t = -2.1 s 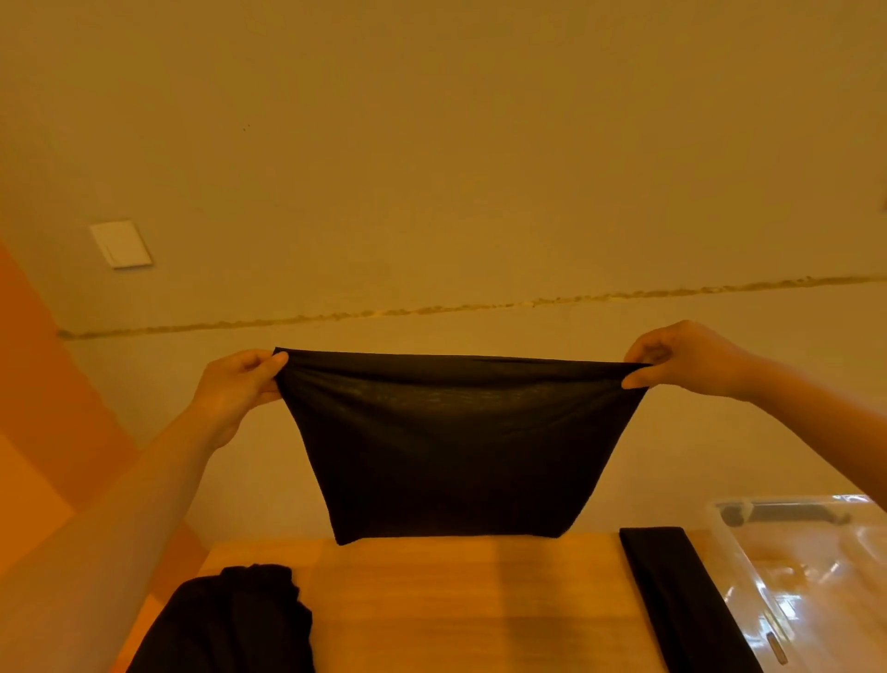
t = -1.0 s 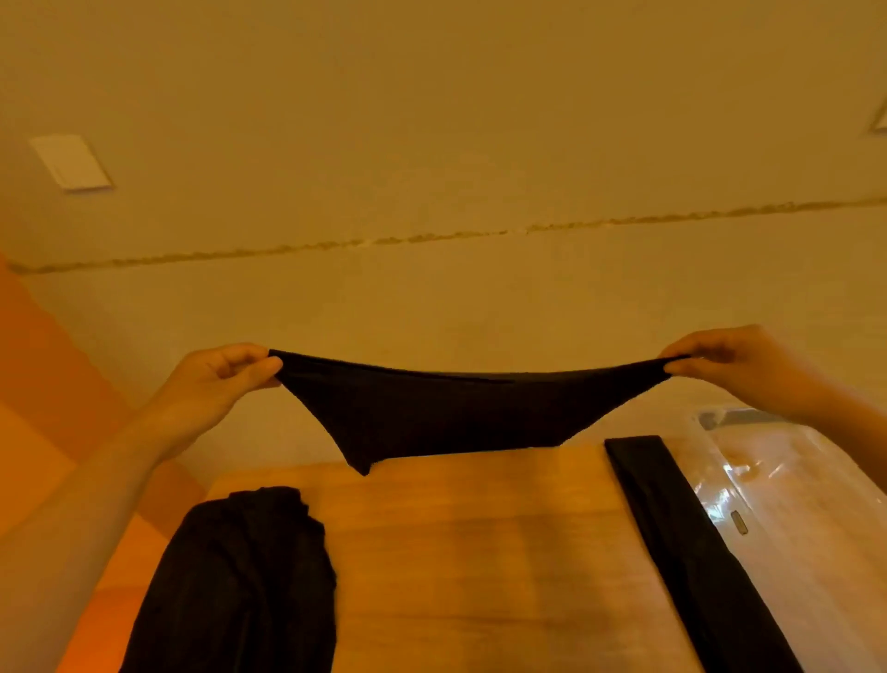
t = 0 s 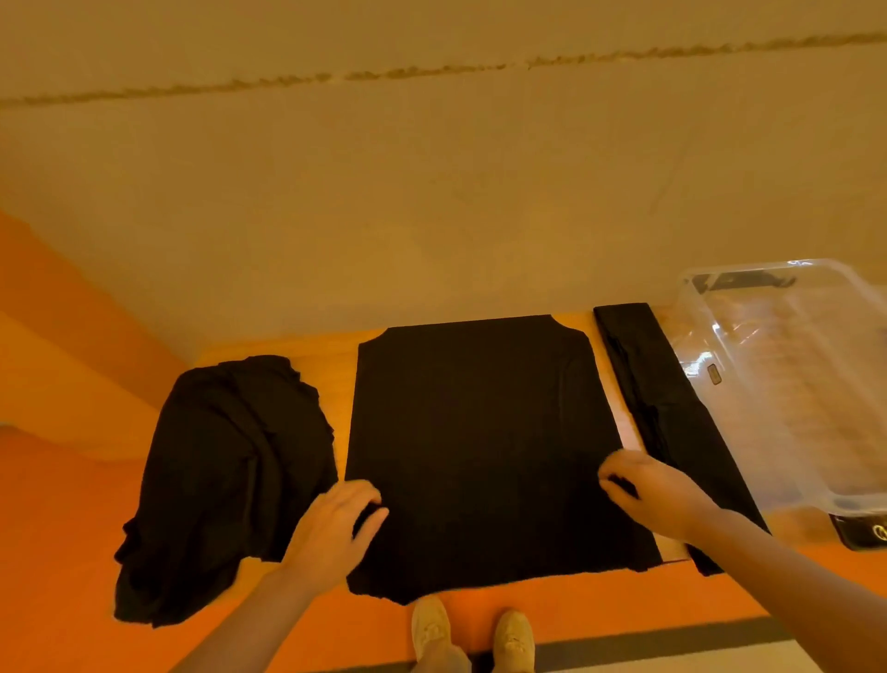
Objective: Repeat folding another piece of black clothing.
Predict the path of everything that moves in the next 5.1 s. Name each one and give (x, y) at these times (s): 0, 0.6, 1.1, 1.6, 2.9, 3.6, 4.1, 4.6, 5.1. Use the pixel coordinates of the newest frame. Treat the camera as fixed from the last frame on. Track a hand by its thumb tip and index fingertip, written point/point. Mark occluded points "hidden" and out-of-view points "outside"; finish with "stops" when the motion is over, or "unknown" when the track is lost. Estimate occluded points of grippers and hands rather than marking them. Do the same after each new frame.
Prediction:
black sleeveless shirt: (485, 455) (494, 450) (488, 448) (485, 440) (495, 449) (518, 460) (512, 433) (492, 387) (484, 410)
left hand: (390, 507)/(387, 503) (405, 470)/(384, 442) (385, 374)/(364, 350) (396, 385)/(387, 359) (339, 575)/(349, 551) (341, 534)/(343, 518) (359, 414)/(364, 415) (400, 367)/(382, 344) (400, 480)/(385, 444)
right hand: (602, 488)/(594, 481) (585, 445)/(584, 425) (552, 366)/(570, 339) (550, 385)/(553, 356) (674, 546)/(656, 516) (721, 492)/(697, 484) (665, 396)/(656, 397) (584, 368)/(582, 350) (569, 467)/(575, 430)

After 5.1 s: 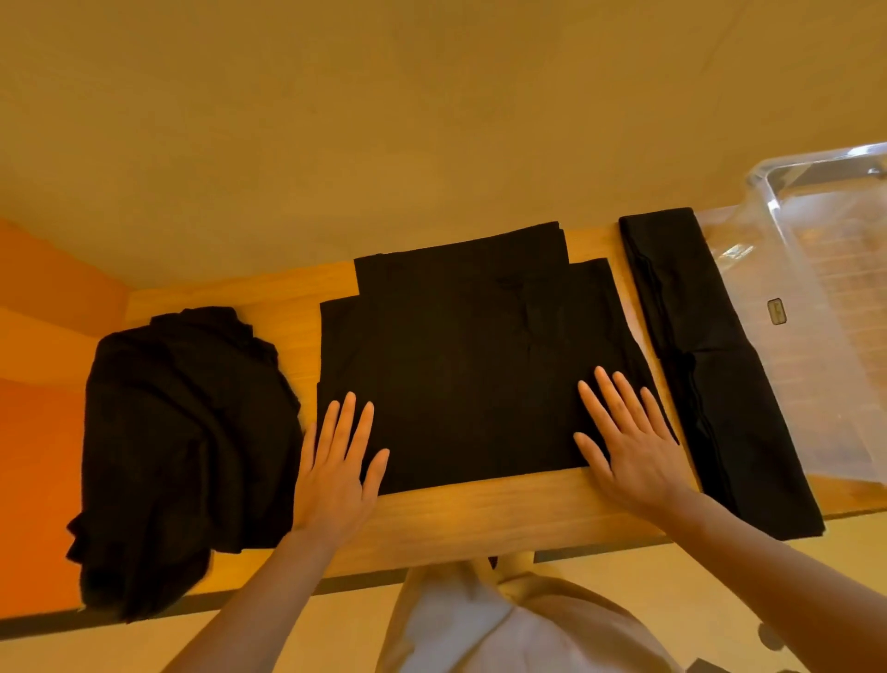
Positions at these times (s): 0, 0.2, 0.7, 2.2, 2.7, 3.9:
black sleeveless shirt: (478, 364) (472, 390) (472, 395) (479, 421) (481, 427) (475, 396)
left hand: (381, 451)/(363, 407) (377, 495)/(356, 450) (387, 369)/(367, 332) (352, 354)/(335, 336) (329, 381)/(327, 368) (454, 338)/(445, 300)
right hand: (581, 430)/(589, 383) (590, 467)/(608, 415) (549, 339)/(560, 297) (574, 312)/(573, 282) (605, 328)/(607, 314) (479, 328)/(481, 290)

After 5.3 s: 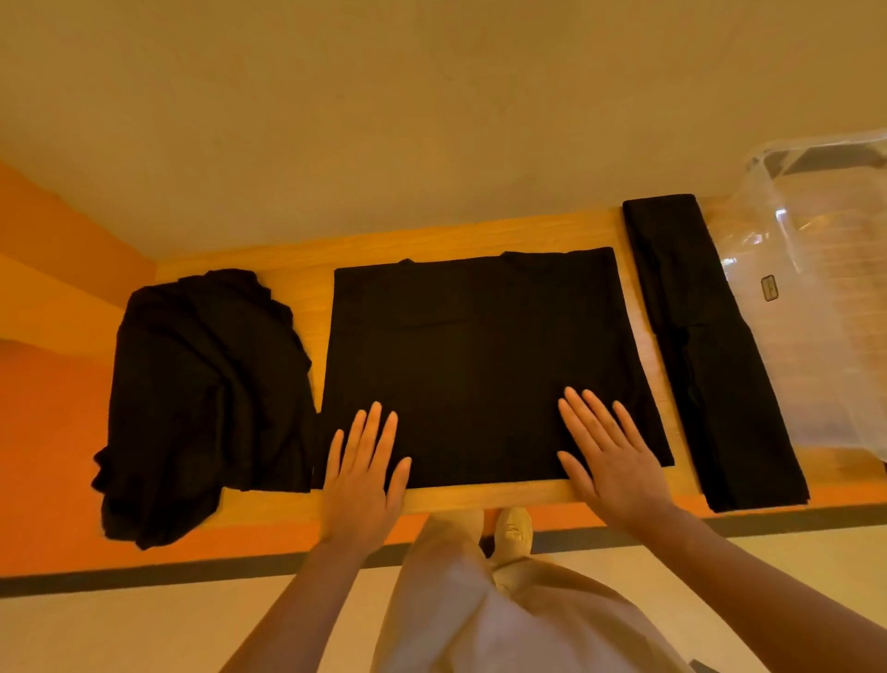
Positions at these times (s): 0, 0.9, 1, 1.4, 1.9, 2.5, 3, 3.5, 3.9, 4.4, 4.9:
black sleeveless shirt: (485, 372) (491, 418) (489, 420) (497, 407) (478, 338) (466, 306) (470, 307) (477, 311) (487, 320) (519, 332) (547, 328)
left hand: (403, 458)/(387, 418) (334, 534)/(344, 506) (331, 533)/(341, 505) (294, 474)/(288, 456) (289, 283)/(284, 283) (460, 289)/(462, 291) (473, 331)/(479, 303) (486, 365)/(487, 321) (468, 307)/(472, 293) (516, 308)/(511, 264) (509, 277)/(528, 265)
right hand: (564, 449)/(568, 403) (653, 512)/(629, 485) (656, 511)/(635, 482) (694, 446)/(688, 436) (659, 268)/(651, 271) (490, 291)/(482, 291) (474, 323)/(459, 330) (493, 332)/(477, 309) (524, 305)/(506, 301) (567, 288)/(549, 276) (609, 270)/(592, 266)

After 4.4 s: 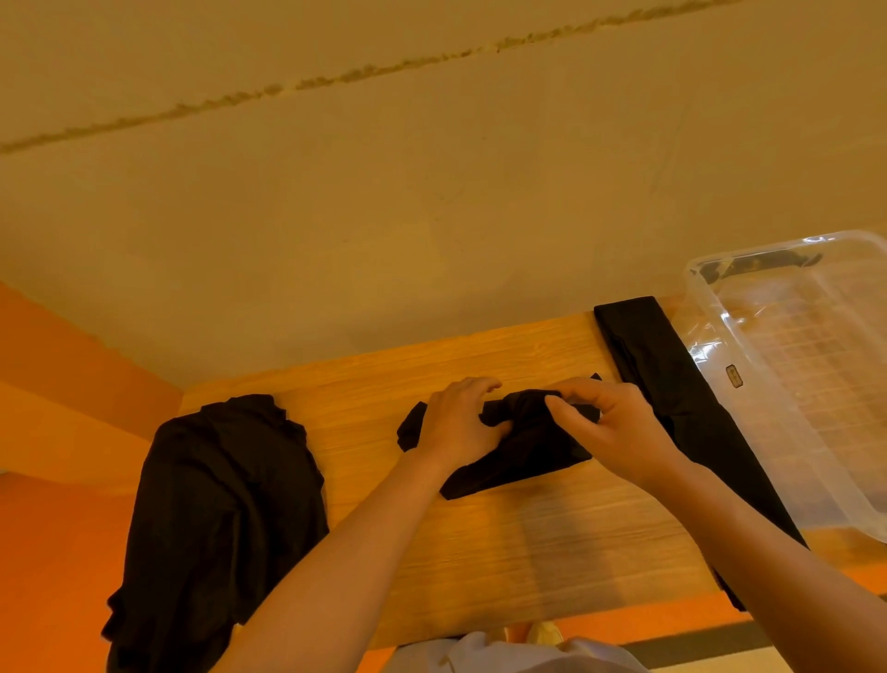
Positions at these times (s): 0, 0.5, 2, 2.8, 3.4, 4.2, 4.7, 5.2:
black sleeveless shirt: (516, 441) (538, 436) (529, 326) (472, 283) (483, 396) (492, 458) stops
left hand: (511, 416)/(502, 376) (501, 390)/(517, 377) (412, 313)/(416, 296) (384, 184)/(369, 192) (412, 460)/(401, 463) (489, 527)/(474, 482) (467, 530)/(446, 482) (421, 447)/(404, 411)
right hand: (551, 403)/(533, 395) (584, 385)/(568, 383) (635, 200)/(619, 195) (590, 148)/(574, 156) (575, 445)/(564, 429) (512, 527)/(507, 481) (519, 515)/(524, 466) (533, 440)/(552, 398)

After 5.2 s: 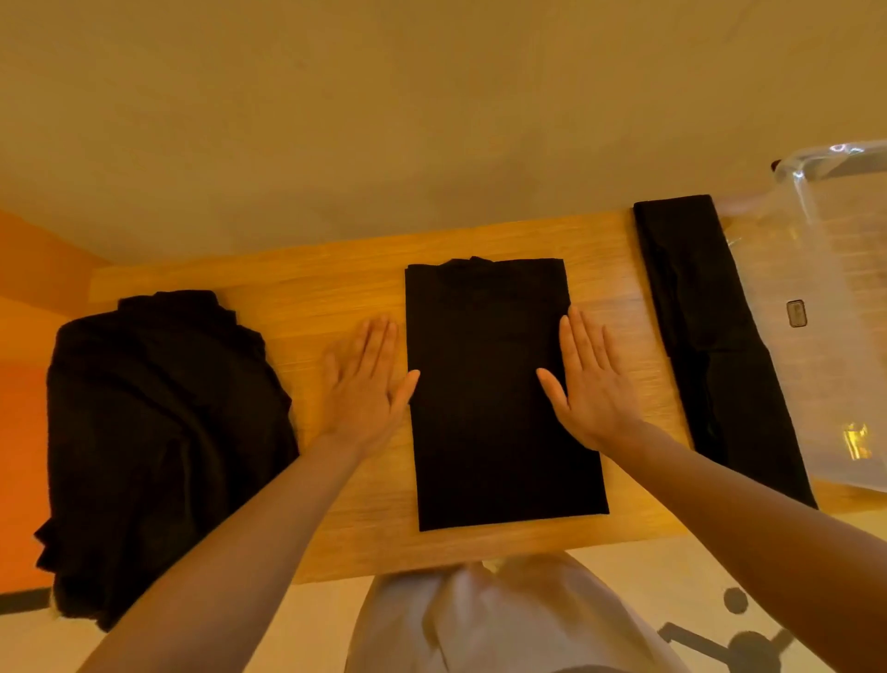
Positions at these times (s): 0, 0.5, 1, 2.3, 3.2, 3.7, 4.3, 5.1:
black sleeveless shirt: (496, 393) (496, 393) (496, 393) (525, 488) (506, 440) (503, 441) (506, 441) (507, 422)
left hand: (409, 368)/(388, 322) (450, 299)/(438, 253) (442, 383)/(437, 333) (458, 562)/(471, 563) (511, 519)/(506, 467) (471, 507)/(448, 451) (431, 349)/(428, 344) (429, 365)/(429, 357)
right hand: (543, 368)/(569, 318) (525, 294)/(543, 248) (549, 371)/(549, 324) (609, 537)/(600, 536) (537, 504)/(533, 448) (576, 481)/(583, 424) (546, 357)/(544, 326) (578, 365)/(572, 350)

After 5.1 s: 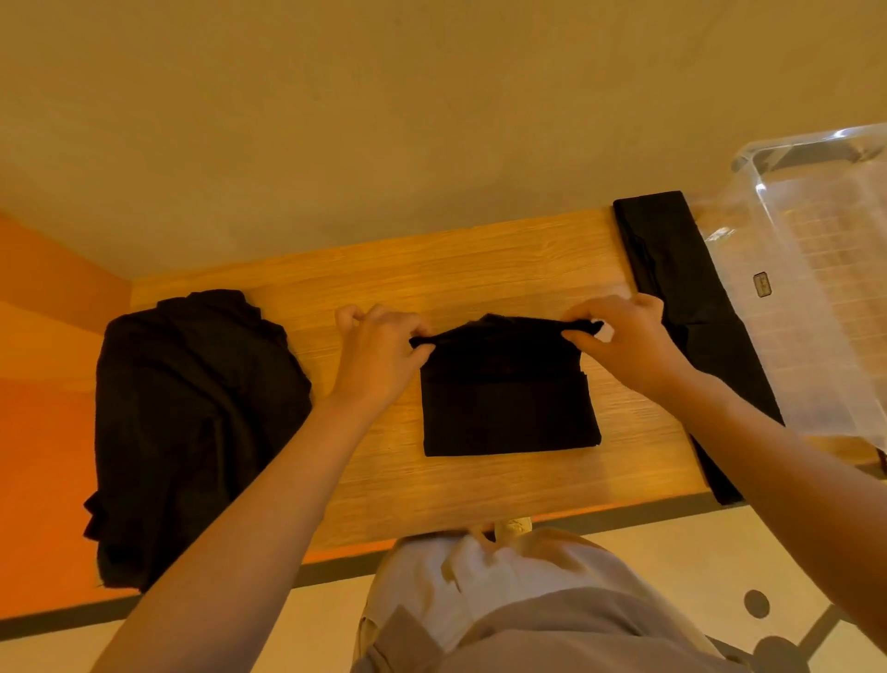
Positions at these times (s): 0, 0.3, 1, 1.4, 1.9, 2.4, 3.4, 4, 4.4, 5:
black sleeveless shirt: (506, 386) (508, 411) (509, 415) (508, 423) (516, 430) (523, 426) (746, 408) stops
left hand: (434, 338)/(434, 331) (433, 450)/(439, 441) (493, 414)/(476, 375) (469, 428)/(455, 381) (460, 407)/(460, 370) (467, 381)/(463, 370) (745, 315)/(761, 276) (715, 397)/(739, 358) (683, 426)/(686, 393) (509, 474)/(493, 433)
right hand: (566, 333)/(560, 320) (586, 436)/(575, 419) (521, 414)/(526, 370) (549, 424)/(554, 376) (568, 421)/(572, 387) (590, 439)/(606, 429) (811, 477)/(839, 497) (748, 469)/(771, 443) (704, 454)/(710, 424) (560, 471)/(546, 438)

